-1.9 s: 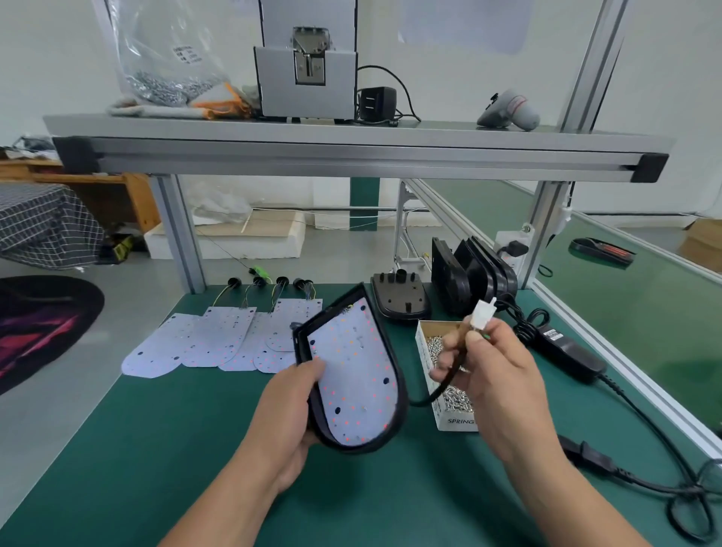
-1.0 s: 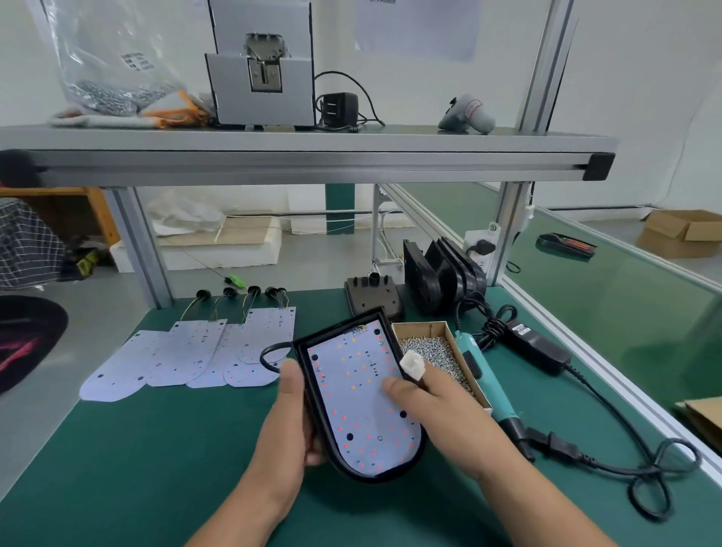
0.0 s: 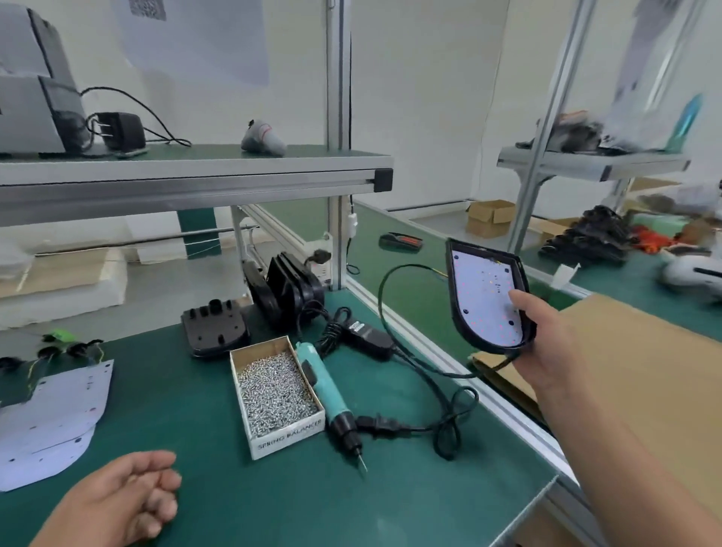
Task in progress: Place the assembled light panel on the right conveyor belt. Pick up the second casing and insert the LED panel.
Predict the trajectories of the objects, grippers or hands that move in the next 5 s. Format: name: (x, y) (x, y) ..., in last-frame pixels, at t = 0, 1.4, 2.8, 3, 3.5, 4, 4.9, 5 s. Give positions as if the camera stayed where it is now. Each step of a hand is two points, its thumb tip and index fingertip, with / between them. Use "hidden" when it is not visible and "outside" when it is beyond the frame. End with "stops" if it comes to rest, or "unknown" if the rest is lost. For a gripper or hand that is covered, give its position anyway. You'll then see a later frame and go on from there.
black plastic casing: (261, 293) (261, 293) (261, 293) (261, 293) (253, 296) (271, 287) (245, 312) (235, 320)

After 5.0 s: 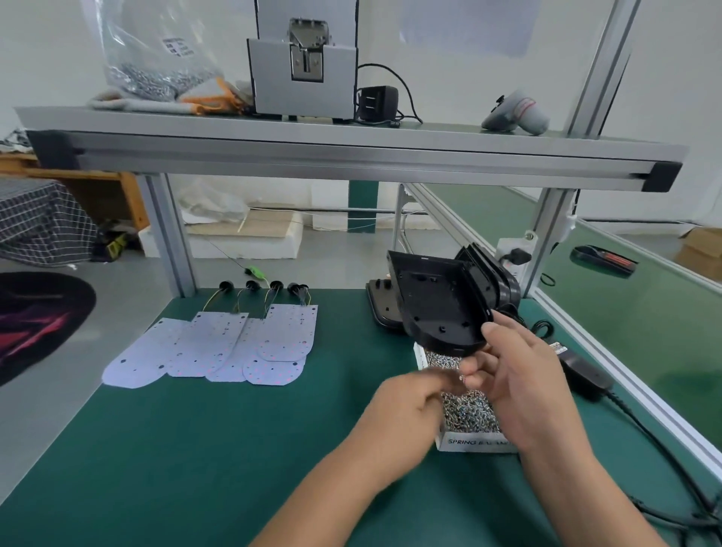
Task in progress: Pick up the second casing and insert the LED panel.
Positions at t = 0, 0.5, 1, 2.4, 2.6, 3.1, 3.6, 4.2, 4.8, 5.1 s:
black plastic casing: (440, 302) (361, 404) (365, 450) (377, 472) stops
white LED board with cable: (288, 333) (288, 333) (288, 333) (365, 312) (393, 330) (535, 369) (448, 419) (374, 428) (317, 408) (328, 430)
left hand: (425, 397)/(467, 387) (309, 373)/(308, 352) (319, 415)/(327, 375) (286, 373)/(294, 374) (294, 368)/(289, 350) (319, 367)/(278, 311) (262, 332)/(289, 334) (344, 375)/(353, 374) (292, 386)/(319, 362) (308, 401)/(341, 376)
right hand: (480, 327)/(480, 314) (391, 433)/(402, 379) (341, 294)/(345, 309) (363, 221)/(352, 218) (394, 236)/(383, 221) (578, 163)/(598, 163) (444, 257)/(430, 262) (409, 303)/(414, 272) (388, 340)/(364, 330) (377, 407)/(387, 414)

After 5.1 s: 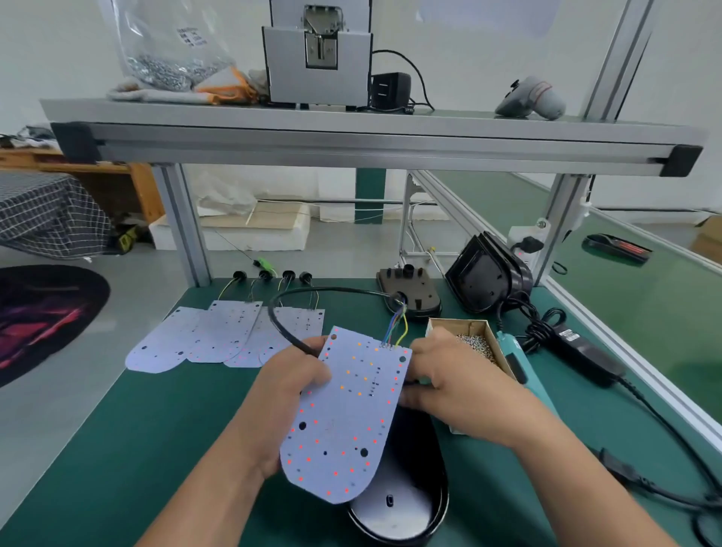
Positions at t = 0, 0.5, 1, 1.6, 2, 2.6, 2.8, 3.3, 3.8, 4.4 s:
black plastic casing: (400, 465) (400, 465) (400, 465) (400, 465) (439, 474) (405, 475) (411, 469) (402, 457) (386, 419) (379, 415)
white LED board with cable: (345, 413) (349, 416) (341, 398) (352, 423) (380, 427) (380, 417) (378, 416) (378, 418) (359, 411) (354, 412)
left hand: (327, 384)/(358, 360) (330, 380)/(351, 376) (322, 367)/(346, 363) (316, 375)/(322, 380) (354, 385)/(366, 389) (360, 371)/(365, 378) (354, 368)/(362, 374) (361, 374)/(366, 375) (340, 370)/(358, 346) (335, 364)/(344, 316)
right hand: (393, 391)/(403, 397) (406, 362)/(423, 380) (397, 378)/(405, 381) (394, 393)/(395, 395) (414, 380)/(430, 389) (408, 377)/(419, 385) (405, 366)/(413, 382) (405, 364)/(411, 364) (406, 379)/(398, 387) (400, 370)/(397, 373)

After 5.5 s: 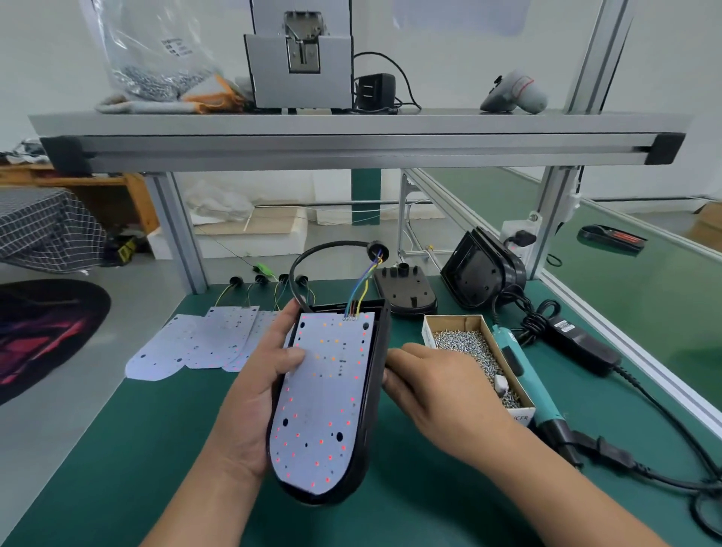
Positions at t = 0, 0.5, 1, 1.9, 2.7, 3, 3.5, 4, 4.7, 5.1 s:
black plastic casing: (344, 404) (327, 411) (308, 420) (291, 373) (347, 404) (360, 412) (330, 400) (313, 387) (344, 406) (362, 414)
white LED board with cable: (323, 401) (190, 339) (272, 420) (263, 381) (343, 408) (355, 413) (326, 402) (314, 390) (376, 428) (393, 416)
right hand: (379, 368)/(379, 368) (399, 346)/(400, 341) (403, 373)/(409, 375) (367, 401)/(384, 389) (393, 314)/(394, 313) (381, 328)/(377, 338) (418, 366)/(420, 355) (447, 374)/(457, 370) (358, 393)/(366, 323) (385, 331)/(397, 284)

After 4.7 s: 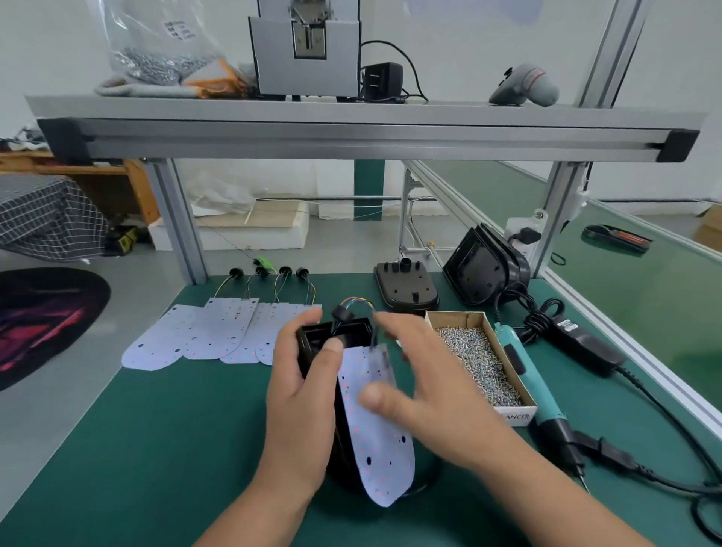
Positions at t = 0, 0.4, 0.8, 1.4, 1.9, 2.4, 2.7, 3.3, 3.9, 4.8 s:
black plastic casing: (344, 400) (361, 409) (367, 411) (376, 403) (367, 408) (360, 391) (360, 397) (355, 397) (354, 393) (361, 397)
white LED board with cable: (376, 424) (393, 412) (412, 414) (468, 423) (494, 390) (484, 393) (474, 398) (440, 440) (434, 439) (441, 434)
left hand: (335, 346)/(324, 313) (320, 350)/(344, 320) (324, 358)/(357, 327) (335, 357)/(351, 335) (322, 358)/(338, 337) (323, 382)/(332, 336) (337, 381)/(323, 343) (352, 393)/(341, 315) (346, 390)/(339, 317) (361, 386)/(344, 314)
right hand: (359, 388)/(368, 317) (387, 326)/(401, 278) (399, 320)/(391, 319) (381, 320)/(381, 322) (352, 351)/(375, 354) (343, 346)/(341, 334) (340, 353)/(336, 331) (346, 350)/(334, 326) (344, 344)/(335, 327) (343, 354)/(330, 355)

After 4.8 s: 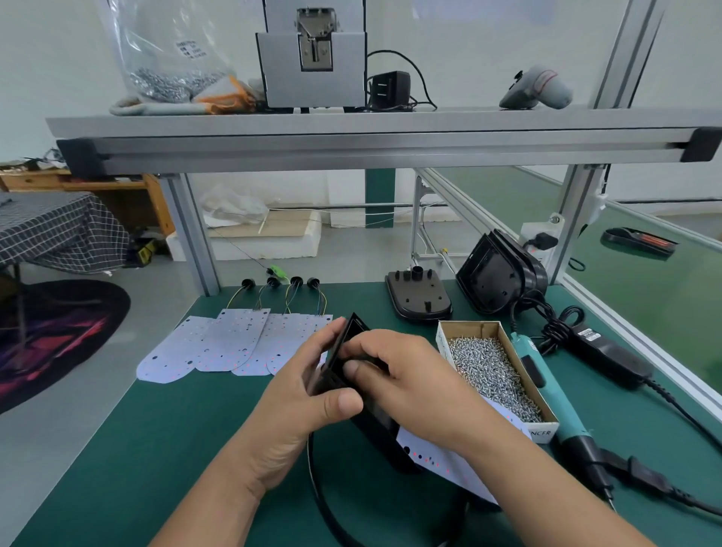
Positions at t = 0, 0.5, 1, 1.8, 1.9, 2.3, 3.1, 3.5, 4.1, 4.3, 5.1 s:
black plastic casing: (372, 412) (372, 407) (372, 408) (362, 383) (360, 383) (364, 378) (383, 382) (383, 398) (399, 416) (386, 407) (370, 429)
white LED board with cable: (457, 451) (456, 447) (448, 452) (449, 436) (444, 439) (438, 441) (397, 378) (385, 396) (393, 416) (385, 407) (370, 429)
left hand: (371, 401)/(354, 325) (381, 409)/(357, 319) (380, 413)/(360, 316) (348, 374)/(343, 322) (337, 363)/(339, 323) (327, 350)/(335, 326) (326, 345)/(345, 324) (343, 355)/(341, 331) (342, 357)/(355, 341) (332, 342)/(341, 333) (343, 351)/(341, 325)
right hand: (353, 367)/(340, 367) (347, 363)/(341, 361) (348, 363)/(354, 374) (432, 373)/(436, 382) (438, 375)/(441, 385) (428, 382)/(433, 389) (427, 334)/(426, 340) (407, 347)/(410, 350) (393, 376)/(374, 378) (389, 390)/(371, 395) (403, 373)/(381, 368)

